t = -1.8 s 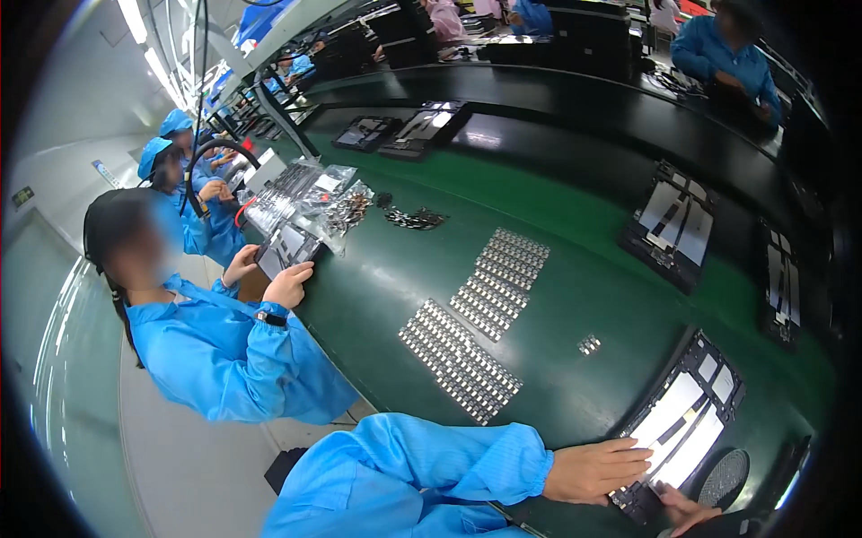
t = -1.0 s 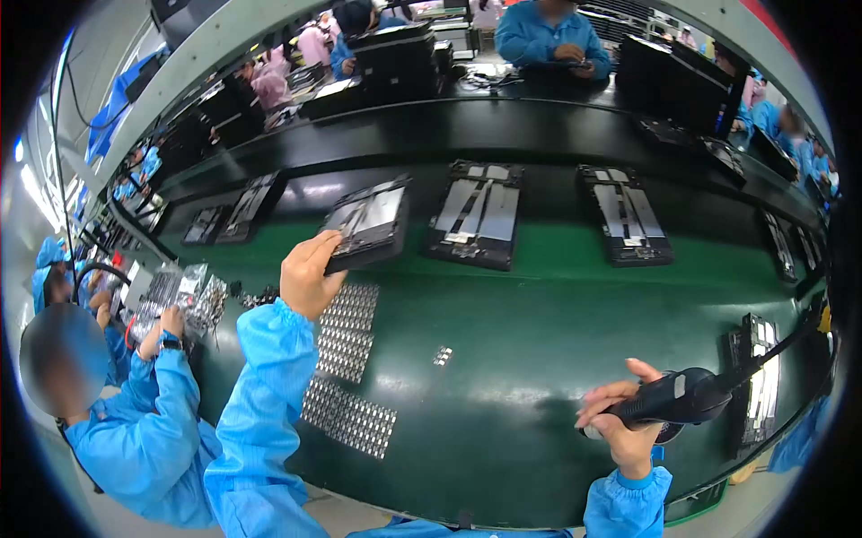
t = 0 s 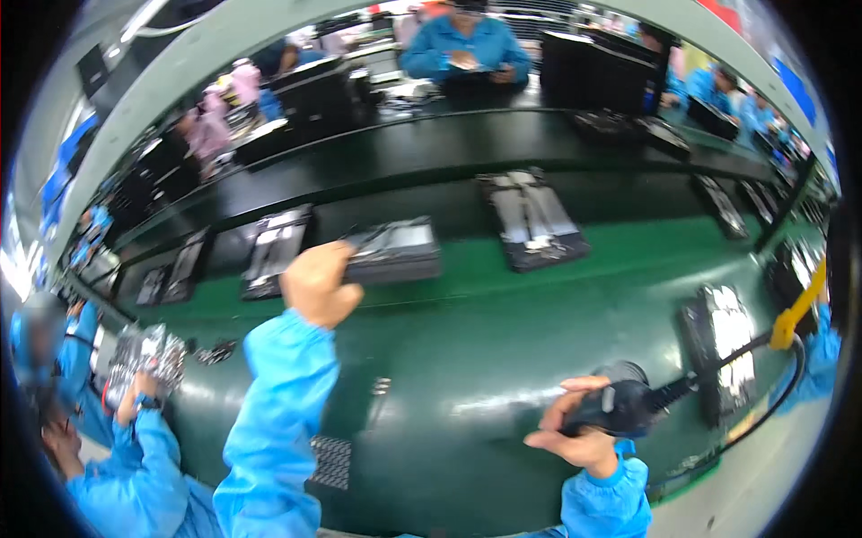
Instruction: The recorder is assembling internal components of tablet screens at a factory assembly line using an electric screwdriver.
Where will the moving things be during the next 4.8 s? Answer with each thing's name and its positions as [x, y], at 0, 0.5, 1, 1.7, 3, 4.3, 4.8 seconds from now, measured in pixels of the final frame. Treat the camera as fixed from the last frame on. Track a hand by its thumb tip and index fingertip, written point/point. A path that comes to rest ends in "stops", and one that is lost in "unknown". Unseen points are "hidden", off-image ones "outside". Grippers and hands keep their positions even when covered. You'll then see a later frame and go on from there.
black electric screwdriver: [613, 409] [726, 360] [702, 322] [706, 321] [659, 357] [590, 364] [732, 343]
tablet screen assembly: [391, 252] [514, 417] [550, 415] stops
small strip of metal brackets: [381, 386] [381, 386] [381, 386] [381, 386] [381, 386] [381, 386] [421, 393]
left hand: [343, 279]/[350, 250] [457, 497]/[478, 473] [505, 468]/[522, 457] [466, 431]/[468, 422] [513, 396]/[511, 393] [478, 403]/[471, 396] [424, 409]/[415, 388]
right hand: [529, 439]/[565, 383] [659, 361]/[689, 347] [645, 333]/[666, 303] [653, 330]/[669, 318] [551, 385]/[585, 342] [500, 389]/[525, 362] [671, 349]/[701, 301]

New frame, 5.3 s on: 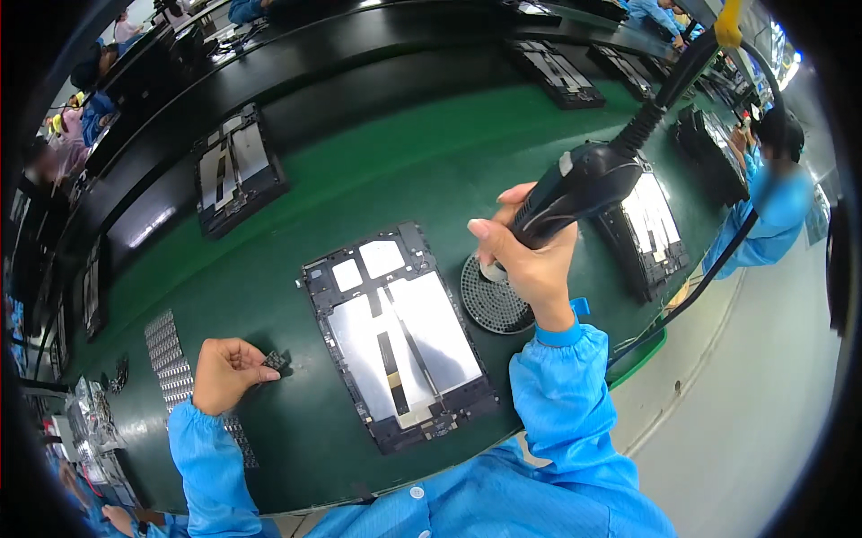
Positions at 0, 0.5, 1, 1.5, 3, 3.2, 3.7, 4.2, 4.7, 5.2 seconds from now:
black electric screwdriver: [568, 195] [556, 193] [410, 208] [314, 218] [471, 253] [479, 260] [434, 277] [519, 233] [608, 195] [590, 191]
tablet screen assembly: [397, 336] [397, 336] [397, 336] [397, 336] [272, 152] [270, 128] stops
tablet screen assembly: [237, 169] [237, 169] [237, 169] [237, 169] [237, 169] [237, 169] [165, 199] [276, 283] [378, 316] [400, 306]
left hand: [273, 374]/[262, 366] [270, 376]/[260, 368] [292, 372]/[285, 371] [266, 353]/[263, 346] [307, 214]/[294, 193] [255, 214]/[255, 198] [147, 244]/[144, 216] [224, 340]/[193, 309] [382, 396]/[337, 327] [401, 370]/[408, 361]
right hand: [476, 226]/[499, 199] [463, 226]/[488, 206] [290, 300]/[305, 236] [258, 307]/[264, 264] [385, 326]/[400, 242] [396, 322]/[406, 252] [379, 338]/[391, 243] [423, 271]/[455, 231] [518, 219]/[540, 191] [506, 215]/[528, 192]

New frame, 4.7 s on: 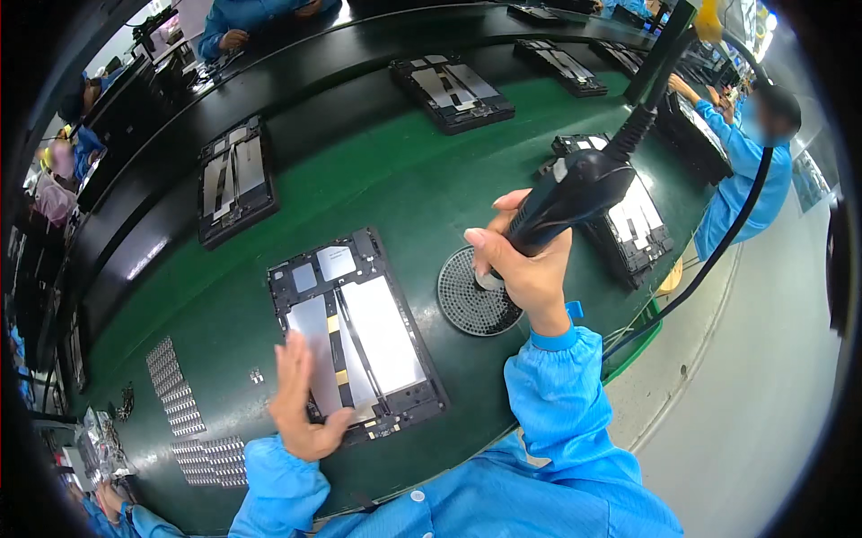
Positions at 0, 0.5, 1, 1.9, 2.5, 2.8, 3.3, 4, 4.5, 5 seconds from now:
black electric screwdriver: [563, 202] [547, 198] [539, 198] [379, 238] [305, 219] [297, 232] [337, 231] [585, 178] [562, 180] [571, 180]
tablet screen assembly: [353, 336] [375, 324] [380, 330] stops
small strip of metal brackets: [256, 375] [256, 375] [256, 375] [256, 375] [256, 375] [256, 375] [256, 375] [279, 366] [269, 359] [269, 359]
left hand: [363, 411]/[313, 350] [379, 386]/[384, 377] [308, 390]/[299, 381] [318, 326]/[315, 324] [325, 319]/[314, 326] [324, 321]/[316, 327] [264, 379]/[253, 360] [277, 376]/[269, 373] [283, 385]/[277, 387] [336, 397]/[329, 395]
right hand: [472, 235]/[493, 205] [463, 232]/[484, 206] [457, 233]/[478, 209] [282, 321]/[288, 260] [253, 310]/[254, 265] [248, 319]/[251, 276] [265, 317]/[265, 275] [497, 215]/[516, 171] [479, 216]/[497, 191] [481, 212]/[504, 182]

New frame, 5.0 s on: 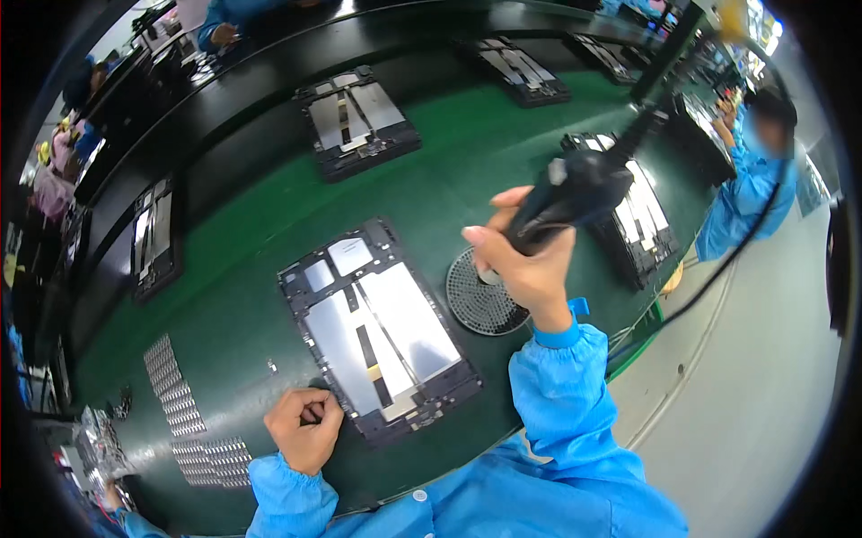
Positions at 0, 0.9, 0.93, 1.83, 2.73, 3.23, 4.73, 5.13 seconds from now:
black electric screwdriver: [563, 202] [303, 215] [302, 215] [298, 216] [504, 308] [529, 302] [618, 147] [653, 154]
tablet screen assembly: [379, 331] [379, 331] [379, 331] [384, 331] [213, 197] [197, 206] stops
tablet screen assembly: [357, 121] [357, 121] [357, 121] [357, 121] [357, 121] [313, 136] [456, 290] [470, 291]
left hand: [335, 397]/[328, 396] [292, 392]/[296, 380] [303, 399]/[310, 386] [434, 424]/[425, 398] [266, 239]/[266, 221] [300, 179]/[298, 156] [507, 393]/[520, 379] [417, 338]/[417, 326]
right hand: [474, 231]/[498, 202] [254, 296]/[257, 257] [255, 295]/[258, 256] [252, 302]/[251, 261] [417, 356]/[433, 319] [429, 354]/[446, 316] [561, 166]/[575, 154] [590, 161]/[607, 144]

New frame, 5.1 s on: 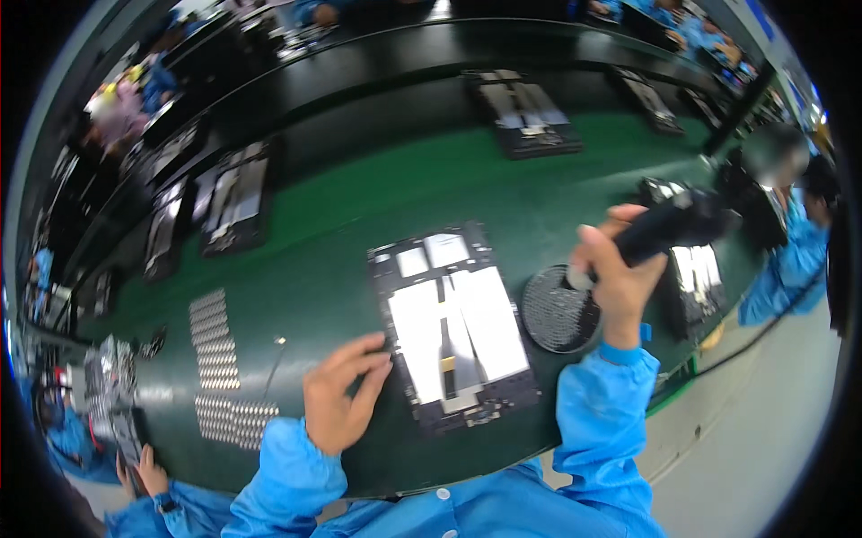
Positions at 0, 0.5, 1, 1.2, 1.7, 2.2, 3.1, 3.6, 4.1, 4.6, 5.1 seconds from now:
black electric screwdriver: [660, 231] [528, 237] [429, 225] [430, 220] [423, 222] [421, 250] [654, 228] [625, 219] [649, 249] [408, 199] [400, 195]
left hand: [381, 367]/[381, 358] [384, 321]/[383, 314] [391, 311]/[386, 314] [393, 311]/[388, 318] [391, 313]/[389, 317] [390, 315]/[392, 321] [292, 356]/[279, 340] [305, 363]/[293, 351] [320, 353]/[308, 348] [407, 416]/[402, 408] [389, 397]/[395, 389]
right hand: [585, 230]/[612, 211] [394, 294]/[421, 240] [342, 291]/[356, 250] [343, 286]/[358, 246] [340, 288]/[355, 249] [339, 301]/[354, 265] [572, 239]/[597, 222] [543, 237]/[565, 222] [560, 252]/[601, 221] [330, 276]/[340, 236] [329, 269]/[342, 230]

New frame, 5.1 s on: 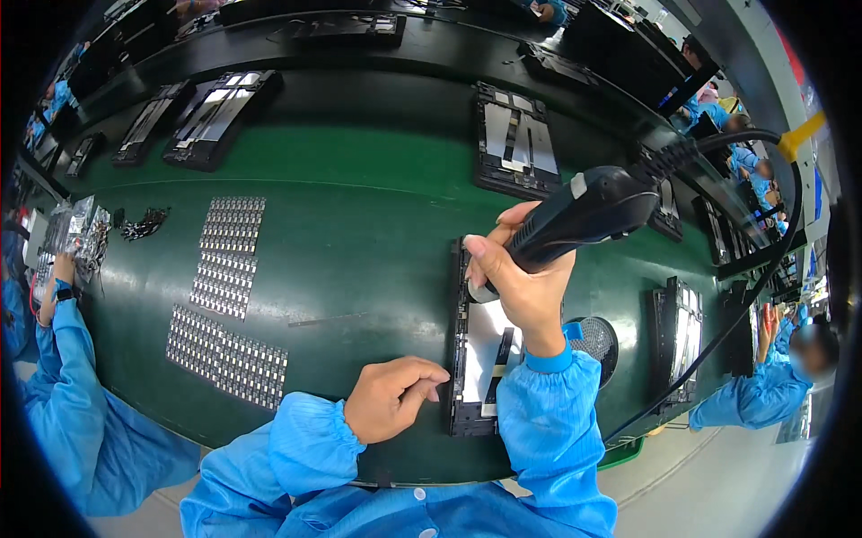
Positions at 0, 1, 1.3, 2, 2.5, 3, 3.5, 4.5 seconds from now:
black electric screwdriver: [576, 218] [678, 305] [674, 302] [674, 300] [692, 309] [589, 220] [586, 224] [630, 330]
tablet screen assembly: [496, 339] [496, 339] [496, 339] [496, 339] [496, 339] [496, 339] [496, 339] [537, 176]
left hand: [430, 383]/[440, 378] [471, 437]/[488, 420] [470, 439]/[487, 422] [472, 439]/[490, 421] [484, 436]/[500, 419] [490, 438]/[503, 422] [491, 439]/[504, 421] [512, 242]/[527, 215]
right hand: [470, 243]/[500, 215] [624, 295]/[638, 290] [620, 291]/[634, 287] [622, 293]/[635, 290] [614, 295]/[642, 280] [478, 246]/[507, 222] [475, 251]/[504, 226] [580, 349]/[598, 300]

